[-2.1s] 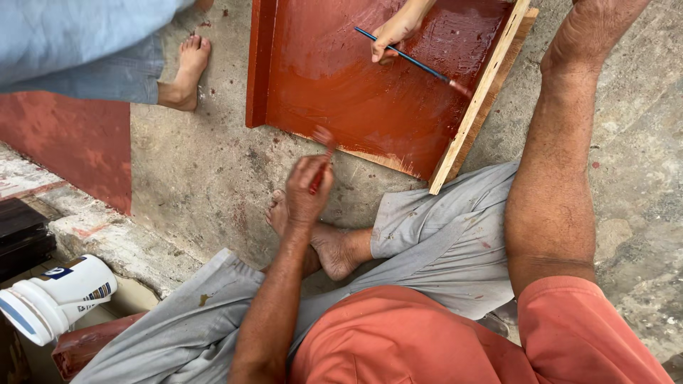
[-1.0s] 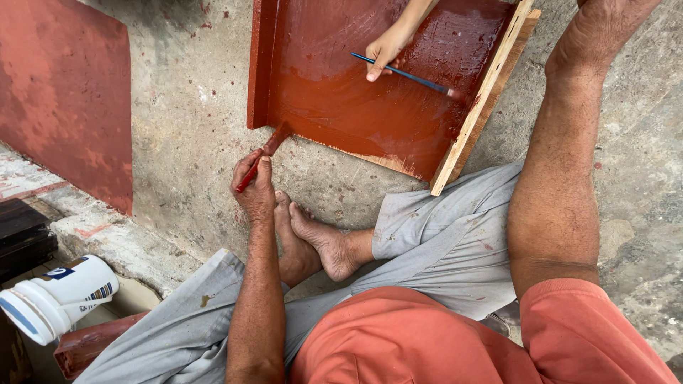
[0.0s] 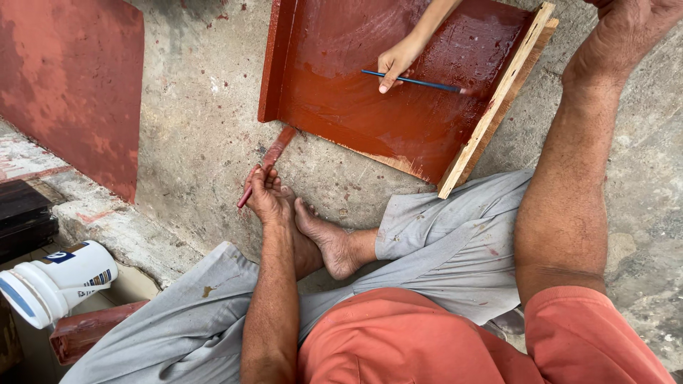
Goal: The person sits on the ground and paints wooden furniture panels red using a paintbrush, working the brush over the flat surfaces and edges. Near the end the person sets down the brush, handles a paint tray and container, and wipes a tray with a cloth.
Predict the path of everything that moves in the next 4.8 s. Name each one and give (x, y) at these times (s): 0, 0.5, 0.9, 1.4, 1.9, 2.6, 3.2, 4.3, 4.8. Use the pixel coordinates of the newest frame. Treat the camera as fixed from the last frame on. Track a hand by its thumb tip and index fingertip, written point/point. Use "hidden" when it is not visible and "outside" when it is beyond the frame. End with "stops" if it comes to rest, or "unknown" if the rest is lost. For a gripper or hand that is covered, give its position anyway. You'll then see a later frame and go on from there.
red-handled paintbrush: (267, 165) (279, 155) (290, 168) (301, 171) (308, 171) (318, 173) (303, 171) (330, 179) (324, 184)
left hand: (260, 167)/(258, 162) (269, 162)/(270, 156) (281, 175)/(280, 170) (291, 173)/(292, 167) (302, 175)/(303, 169) (301, 182)/(307, 175) (295, 179)/(296, 173) (318, 185)/(318, 178) (319, 186)/(319, 179)
right hand: outside/(603, 5) outside/(606, 11) outside outside unknown

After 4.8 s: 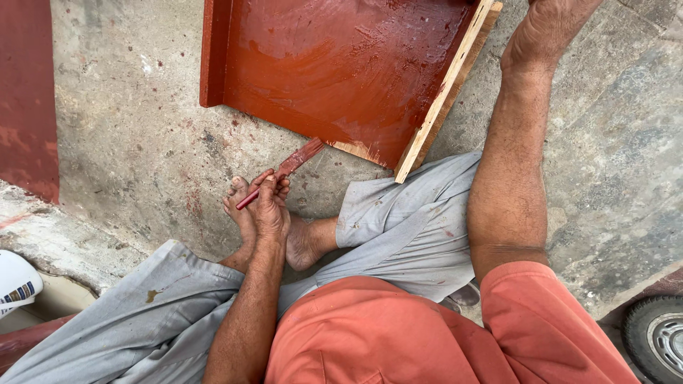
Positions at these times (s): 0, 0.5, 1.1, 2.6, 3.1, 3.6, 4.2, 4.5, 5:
red-handled paintbrush: (281, 173) (255, 141) (304, 123) (358, 164) (289, 117) (370, 173) (366, 163) (360, 137) (360, 142)
left hand: (275, 175)/(275, 167) (253, 145)/(251, 138) (298, 126)/(299, 118) (359, 161)/(362, 152) (300, 113)/(302, 107) (373, 169)/(377, 165) (376, 158)/(375, 150) (369, 136)/(367, 133) (364, 146)/(363, 137)
right hand: outside outside outside outside (477, 98)/(483, 91) (464, 178)/(490, 176) (452, 177)/(474, 170) (447, 177)/(466, 169) (422, 186)/(427, 177)

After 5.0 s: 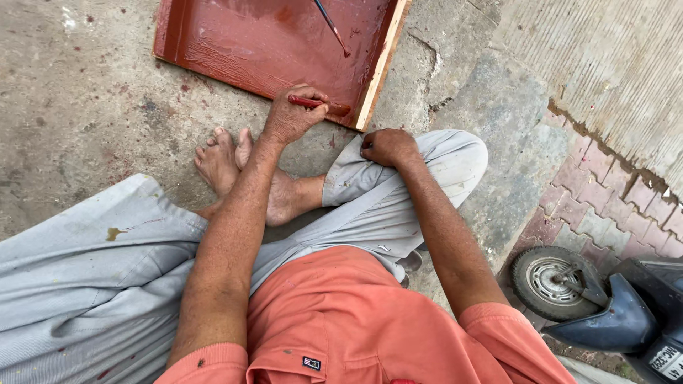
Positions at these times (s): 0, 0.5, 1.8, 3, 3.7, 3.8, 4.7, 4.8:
red-handled paintbrush: (317, 105) (322, 135) (296, 131) (274, 126) (306, 130) (314, 128) stops
left hand: (321, 108)/(319, 100) (319, 148)/(328, 139) (296, 145)/(303, 133) (278, 126)/(276, 117) (309, 132)/(308, 125) (316, 136)/(315, 126) (321, 132)/(319, 124) (325, 134)/(323, 126)

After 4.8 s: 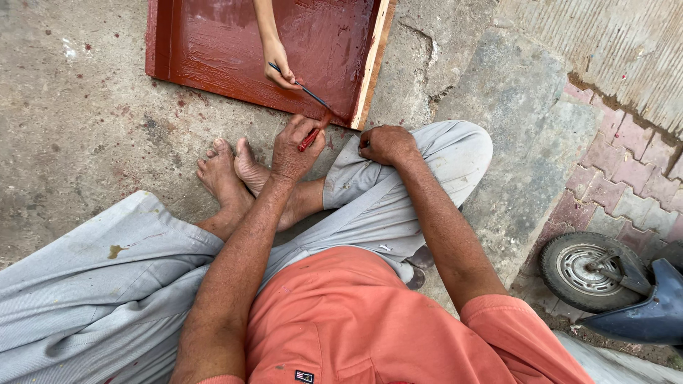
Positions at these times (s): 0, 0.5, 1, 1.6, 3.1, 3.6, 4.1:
red-handled paintbrush: (315, 133) (320, 139) (320, 135) (316, 121) (349, 47) outside (319, 95)
left hand: (322, 136)/(319, 128) (323, 139)/(321, 132) (326, 140)/(323, 131) (323, 118)/(322, 116) (359, 55)/(362, 54) outside (330, 93)/(330, 93)
right hand: (362, 155)/(364, 147) (363, 155)/(364, 148) (362, 156)/(364, 148) (366, 147)/(371, 138) (367, 137)/(376, 130) (364, 140)/(374, 135) (363, 139)/(373, 135)

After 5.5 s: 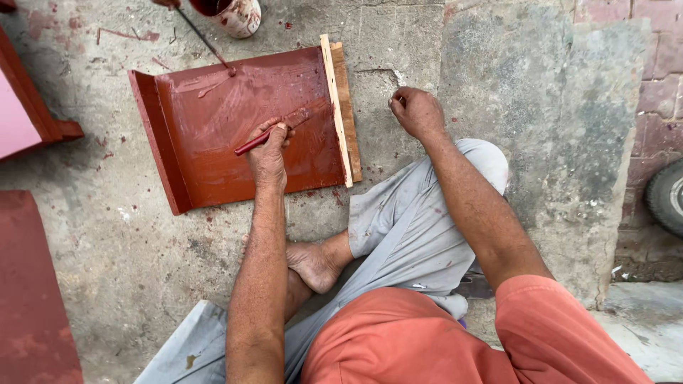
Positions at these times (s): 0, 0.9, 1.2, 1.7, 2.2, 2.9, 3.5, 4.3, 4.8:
red-handled paintbrush: (283, 126) (262, 74) (296, 81) (305, 82) (296, 97) (306, 96) (293, 113) (298, 110) (317, 175)
left hand: (280, 124)/(276, 119) (259, 74)/(252, 70) (297, 81)/(293, 80) (304, 81)/(302, 79) (298, 89)/(298, 91) (305, 93)/(304, 96) (299, 109)/(296, 112) (302, 108)/(299, 107) (323, 174)/(317, 171)
right hand: (391, 102)/(395, 101) (373, 87)/(374, 82) (372, 88)/(372, 84) (371, 89)/(372, 85) (369, 89)/(370, 85) stops

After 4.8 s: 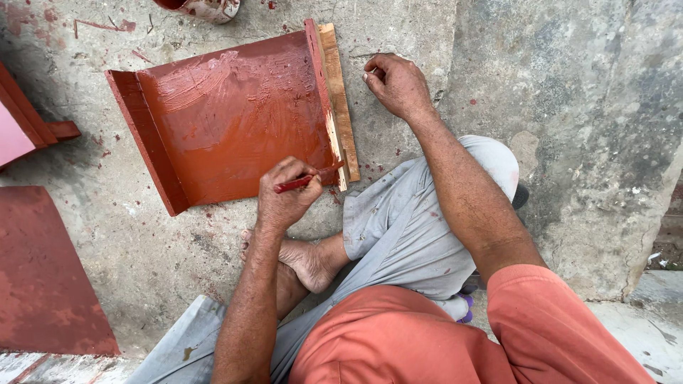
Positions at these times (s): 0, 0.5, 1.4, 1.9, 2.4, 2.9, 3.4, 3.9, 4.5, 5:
red-handled paintbrush: (308, 178) (288, 109) (316, 199) (307, 197) (296, 143) (311, 217) (316, 216) (306, 206) (202, 69) outside
left hand: (315, 178)/(309, 174) (289, 103)/(285, 106) (321, 194)/(316, 192) (314, 193)/(307, 192) (301, 142)/(297, 142) (316, 215)/(310, 211) (321, 216)/(316, 208) (313, 202)/(308, 200) (209, 62)/(193, 62) outside

